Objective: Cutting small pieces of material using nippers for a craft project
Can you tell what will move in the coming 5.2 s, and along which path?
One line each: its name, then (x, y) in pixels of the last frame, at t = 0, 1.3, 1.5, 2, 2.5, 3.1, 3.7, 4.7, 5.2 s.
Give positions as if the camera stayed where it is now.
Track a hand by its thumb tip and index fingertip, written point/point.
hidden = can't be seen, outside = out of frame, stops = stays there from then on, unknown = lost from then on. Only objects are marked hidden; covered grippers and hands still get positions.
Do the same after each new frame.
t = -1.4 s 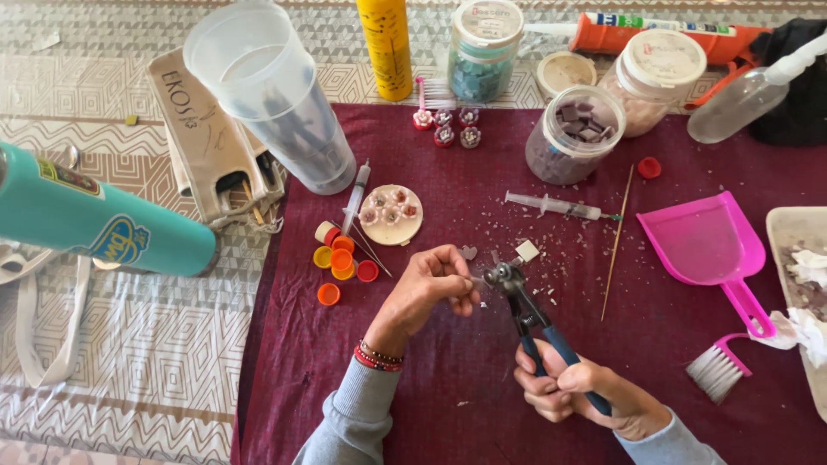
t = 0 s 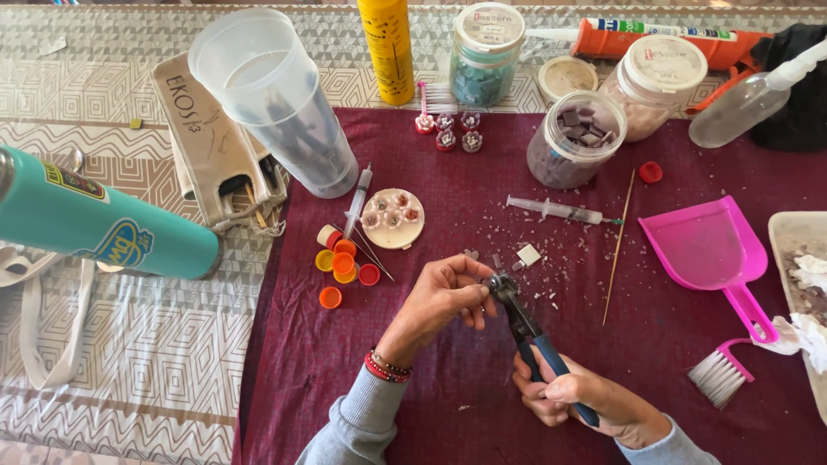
right hand: (544, 395)/(525, 382) (553, 388)/(524, 377) (553, 387)/(523, 379) (546, 393)/(525, 379) (537, 388)/(526, 377) (528, 386)/(523, 380) (530, 382)/(523, 379) (546, 391)/(526, 381) (540, 389)/(530, 379)

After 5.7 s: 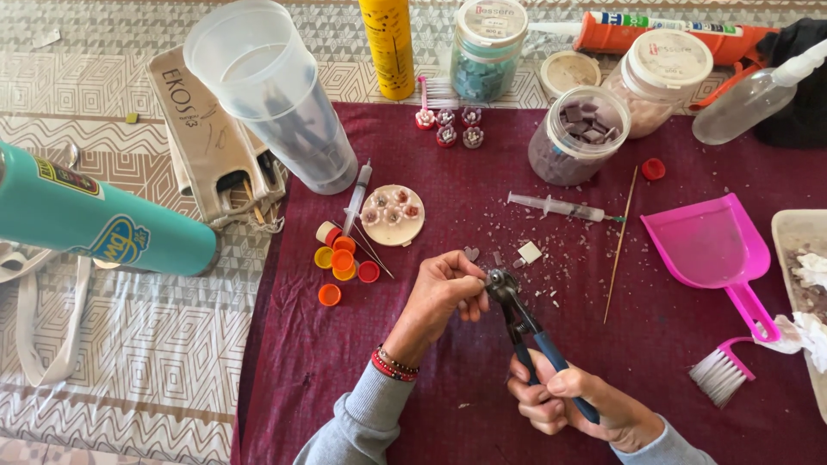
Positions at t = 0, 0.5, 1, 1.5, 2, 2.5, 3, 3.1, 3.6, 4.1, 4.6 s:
blue-handled wheeled tile nippers: (523, 322) (524, 318) (537, 310) (539, 310) (528, 319) (526, 319) (525, 321) (525, 321) (523, 322) (523, 322) (538, 310)
left hand: (480, 287)/(478, 282) (481, 287)/(478, 280) (482, 269)/(483, 264) (491, 278)/(489, 264) (494, 282)/(485, 276) (493, 283)/(485, 277) (491, 282)/(484, 277) (490, 282)/(483, 277) (489, 283)/(483, 277) (492, 283)/(485, 277) (498, 286)/(489, 262)
right hand: (547, 390)/(530, 382) (541, 386)/(534, 375) (553, 372)/(530, 364) (551, 378)/(529, 365) (544, 388)/(526, 374) (542, 385)/(528, 374) (542, 389)/(526, 376) (540, 388)/(529, 377) (535, 391)/(526, 377) (533, 385)/(527, 378) (553, 377)/(535, 365)

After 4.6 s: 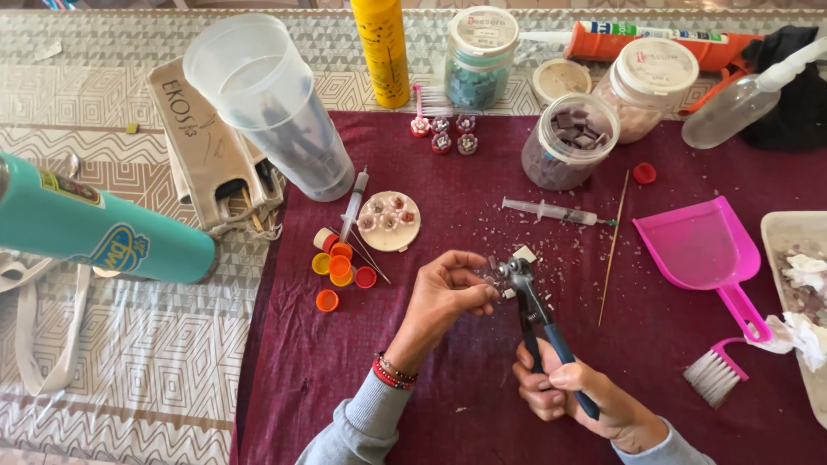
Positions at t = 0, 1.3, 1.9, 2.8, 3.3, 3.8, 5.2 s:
blue-handled wheeled tile nippers: (534, 314) (527, 321) (521, 327) stops
left hand: (494, 290)/(485, 267) (487, 280)/(483, 276) (481, 284)/(478, 281) (479, 282)/(476, 277) (480, 285)/(478, 276) (484, 289)/(481, 281) (485, 292)/(478, 283)
right hand: (549, 380)/(531, 369) (546, 392)/(526, 376) (547, 396)/(521, 384) (534, 391)/(531, 379) (543, 395)/(527, 378) stops

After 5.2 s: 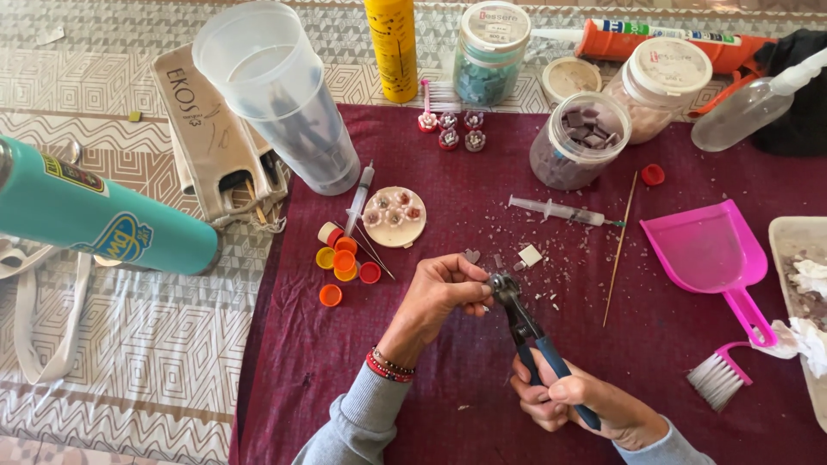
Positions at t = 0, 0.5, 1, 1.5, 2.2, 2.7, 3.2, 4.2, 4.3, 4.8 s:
blue-handled wheeled tile nippers: (525, 327) (524, 327) (542, 311) (535, 317) (525, 326) stops
left hand: (490, 291)/(483, 281) (486, 291)/(481, 282) (483, 274)/(481, 273) (485, 276)/(483, 271) (494, 288)/(484, 282) stops
right hand: (549, 396)/(530, 382) (535, 389)/(531, 381) (548, 377)/(538, 363) (547, 384)/(535, 371) (541, 396)/(527, 382) (537, 395)/(524, 386) (538, 391)/(521, 384) (544, 395)/(522, 380) stops

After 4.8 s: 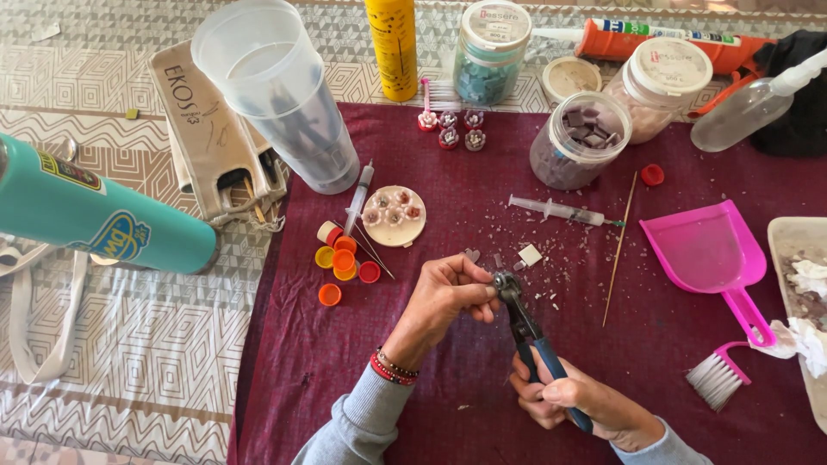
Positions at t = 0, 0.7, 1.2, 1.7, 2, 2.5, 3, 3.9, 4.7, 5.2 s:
blue-handled wheeled tile nippers: (525, 327) (537, 316) (542, 309) (535, 316) (525, 328) (520, 335) (520, 335) (520, 335) (522, 332) (527, 327)
small purple glass tile piece: (496, 287) (502, 281) (500, 276) (486, 275) (482, 283) stops
left hand: (495, 292)/(486, 284) (502, 288)/(501, 273) (492, 273)/(495, 273) (481, 276)/(483, 260) (477, 285)/(476, 281) (470, 293)/(475, 286) (468, 292)/(474, 286) (469, 293)/(475, 286) (470, 293)/(475, 287) (475, 286)/(476, 281)
right hand: (538, 396)/(527, 380) (548, 377)/(532, 369) (555, 367)/(538, 363) (554, 380)/(532, 370) (551, 398)/(529, 384) (544, 407)/(526, 389) (536, 400)/(530, 387) (541, 404)/(528, 388) (545, 399)/(529, 387) (556, 394)/(528, 384)

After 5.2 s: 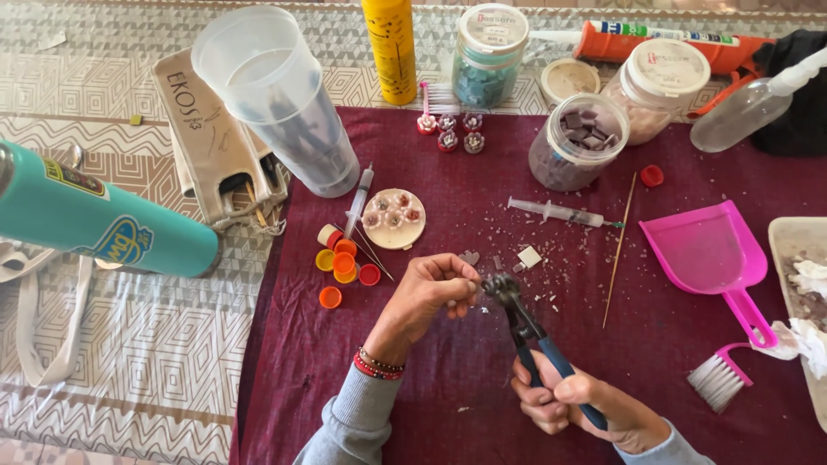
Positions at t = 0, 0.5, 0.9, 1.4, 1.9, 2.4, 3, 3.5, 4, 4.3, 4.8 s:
blue-handled wheeled tile nippers: (526, 328) (520, 334) (521, 334) (521, 336) (519, 337) (532, 321) (551, 304) (547, 303) (567, 292) (574, 289) (610, 288)
small purple glass tile piece: (479, 285) (479, 289) (480, 290) (479, 290) (475, 291) (483, 282) (443, 248) (460, 261) hidden hidden hidden
left hand: (474, 288)/(474, 283) (472, 292)/(478, 285) (473, 293)/(479, 286) (471, 293)/(477, 288) (469, 294)/(475, 287) (475, 286)/(483, 279) (437, 251)/(442, 244) (454, 263)/(457, 256) (470, 257)/(482, 257) (474, 241)/(487, 252) (465, 279)/(484, 275)
right hand: (555, 395)/(527, 385) (549, 407)/(524, 391) (552, 406)/(527, 393) (548, 410)/(527, 394) (536, 403)/(530, 390) (560, 385)/(536, 377) (568, 368)/(544, 360) (566, 367)/(541, 362) (580, 352)/(553, 345) (584, 351)/(557, 343) (584, 353)/(575, 333)

